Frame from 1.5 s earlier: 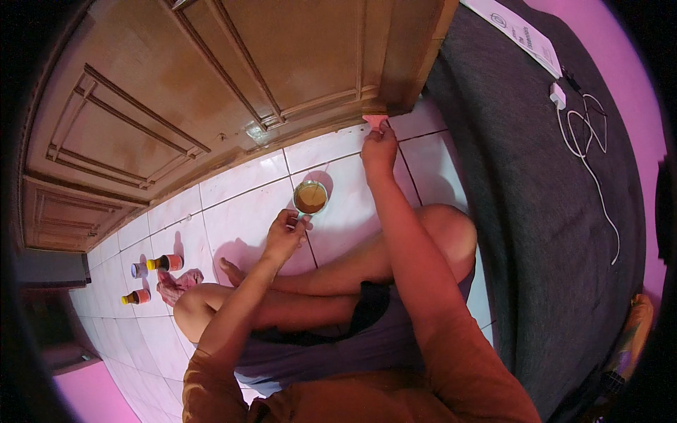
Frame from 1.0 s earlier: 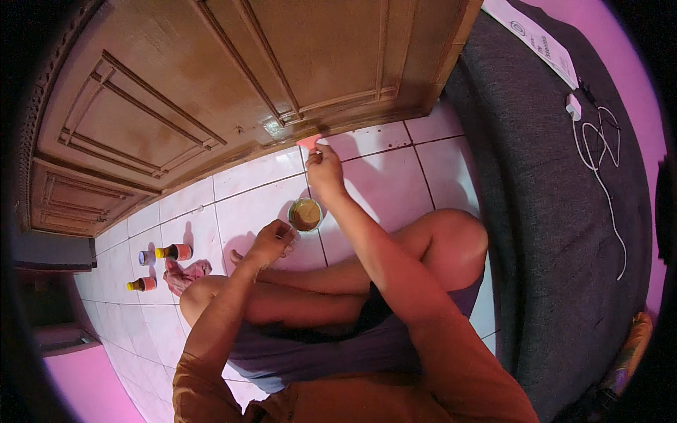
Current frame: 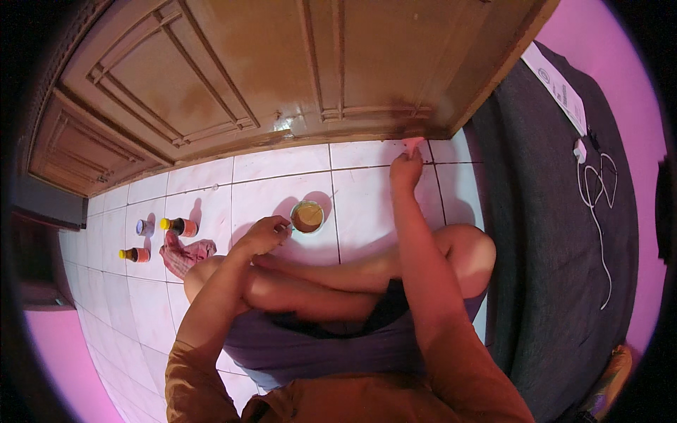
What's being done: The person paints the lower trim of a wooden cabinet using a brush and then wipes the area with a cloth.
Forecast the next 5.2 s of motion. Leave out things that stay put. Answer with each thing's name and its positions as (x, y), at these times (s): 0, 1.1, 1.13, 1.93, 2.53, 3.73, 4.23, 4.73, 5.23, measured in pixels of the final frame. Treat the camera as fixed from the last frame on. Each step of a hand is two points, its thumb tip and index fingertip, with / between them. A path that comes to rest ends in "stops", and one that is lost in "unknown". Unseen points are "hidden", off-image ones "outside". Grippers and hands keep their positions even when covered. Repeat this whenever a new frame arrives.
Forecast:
pink-handled paintbrush: (413, 143) (394, 137) (381, 137) (419, 139) (391, 139) (384, 143) (404, 137) (408, 134) (394, 135)
left hand: (290, 233)/(288, 228) (285, 235)/(283, 231) (284, 235)/(283, 231) (283, 233)/(283, 232) (284, 233)/(282, 231) (283, 233)/(279, 233) (284, 236)/(280, 235) (276, 233)/(277, 228) (277, 233)/(274, 227)
right hand: (403, 152)/(414, 141) (388, 153)/(396, 128) (377, 155)/(383, 128) (412, 152)/(426, 133) (390, 152)/(389, 136) (393, 153)/(386, 153) (398, 151)/(399, 147) (400, 149)/(398, 145) (391, 149)/(390, 146)

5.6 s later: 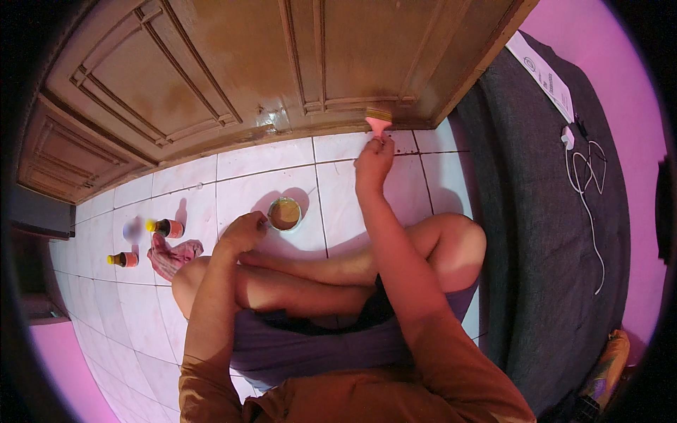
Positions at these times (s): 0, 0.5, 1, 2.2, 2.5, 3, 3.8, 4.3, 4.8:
pink-handled paintbrush: (379, 124) (338, 133) (330, 135) (424, 137) (446, 133) (459, 125) (466, 125) stops
red checked cloth: (173, 255) (173, 255) (173, 255) (141, 285) (264, 187) (404, 168) (414, 179) (373, 178) (366, 176)
left hand: (265, 225)/(264, 221) (260, 232)/(258, 223) (230, 237)/(223, 232) (130, 280)/(123, 277) (217, 215)/(207, 203) (380, 156)/(373, 139) (407, 160)/(408, 150) (354, 161)/(352, 148) (360, 154)/(358, 143)
right hand: (372, 138)/(369, 135) (347, 146)/(345, 144) (345, 145)/(341, 147) (440, 152)/(437, 155) (459, 154)/(455, 154) (469, 150)/(464, 143) (475, 154)/(469, 147) stops

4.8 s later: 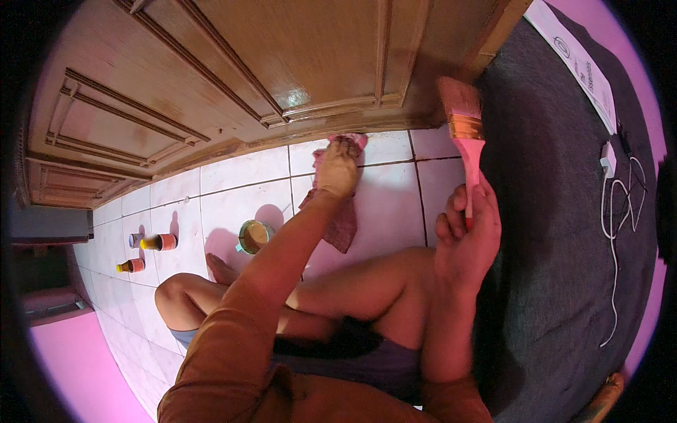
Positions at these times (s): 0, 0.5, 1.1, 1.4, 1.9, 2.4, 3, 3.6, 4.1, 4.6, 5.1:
pink-handled paintbrush: (468, 141) (474, 140) (477, 140) (475, 138) (474, 135) (478, 137) (480, 139) (471, 132) (474, 135) (478, 134) (481, 136)
red checked cloth: (338, 201) (345, 190) (368, 198) (363, 182) (339, 204) (373, 187) (325, 213) (372, 194) (318, 202) (348, 190) (377, 187)
left hand: (352, 159)/(351, 145) (383, 159)/(385, 144) (416, 191)/(421, 174) (402, 161)/(405, 145) (378, 188)/(381, 176) (419, 176)/(424, 164) (319, 172)/(318, 160) (418, 181)/(424, 164) (343, 169)/(345, 151) (371, 183)/(367, 157) (361, 189)/(362, 173)

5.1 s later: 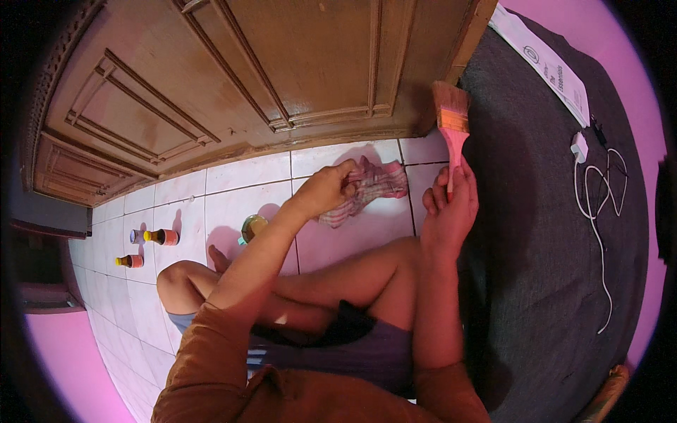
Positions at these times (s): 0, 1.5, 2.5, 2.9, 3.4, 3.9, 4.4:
pink-handled paintbrush: (454, 131) (455, 126) (448, 133) (431, 134) (280, 199) (251, 226) (245, 234)
red checked cloth: (367, 186) (356, 186) (351, 170) (344, 171) stops
left hand: (353, 187)/(354, 174) (373, 212)/(384, 194) (366, 194)/(357, 171) (336, 263)/(329, 262) (333, 291)/(323, 282) (164, 201)/(170, 208) (173, 187)/(179, 202)
right hand: (459, 169)/(455, 159) (459, 168)/(457, 153) (454, 174)/(451, 160) (433, 178)/(433, 159) (324, 231)/(320, 215) (269, 230)/(271, 221) (251, 233)/(259, 229)

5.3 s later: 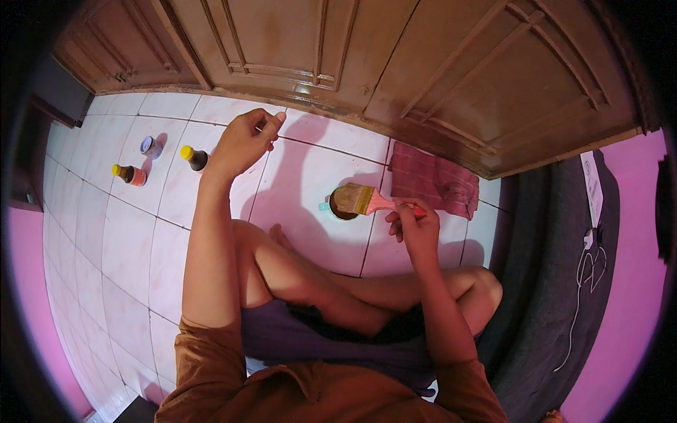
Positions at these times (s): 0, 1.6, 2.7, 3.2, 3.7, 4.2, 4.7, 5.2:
pink-handled paintbrush: (371, 201) (380, 203) (420, 173) (435, 160) (457, 163) (445, 157) (436, 154) (454, 163)
green mug of varnish: (344, 203) (345, 202) (350, 189) stops
left hand: (284, 116)/(272, 134) (321, 213)/(315, 202) (323, 196)/(317, 189) (305, 180)/(295, 169) (292, 190)/(284, 187) (297, 187)/(292, 184) stops
right hand: (400, 202)/(395, 203) (413, 207)/(406, 207) (438, 200)/(429, 195) (431, 176)/(432, 170) (450, 176)/(451, 172) (441, 174)/(443, 168) (432, 173)/(434, 167) (451, 178)/(451, 175)

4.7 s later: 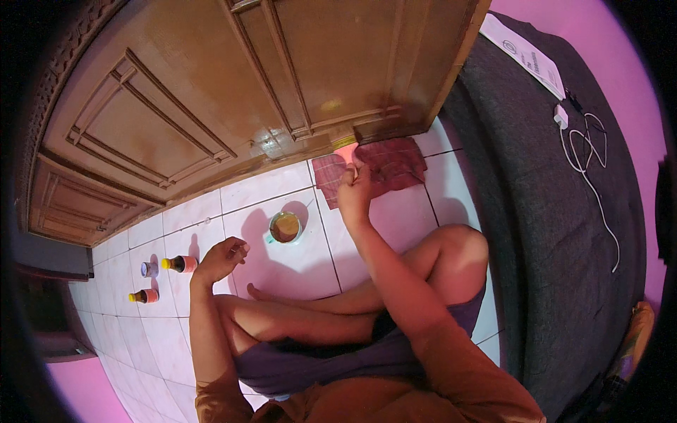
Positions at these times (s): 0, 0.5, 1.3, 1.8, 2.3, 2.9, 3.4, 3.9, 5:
pink-handled paintbrush: (345, 149) (367, 145) (341, 151) (358, 145) (359, 145) (367, 140) (371, 144) (387, 142) (369, 142)
right hand: (350, 168)/(353, 160) (371, 161)/(372, 157) (348, 170)/(348, 163) (357, 165)/(357, 160) (357, 165)/(358, 159) (362, 161)/(363, 156) (366, 164)/(369, 158) (381, 158)/(384, 153) (372, 159)/(375, 156)

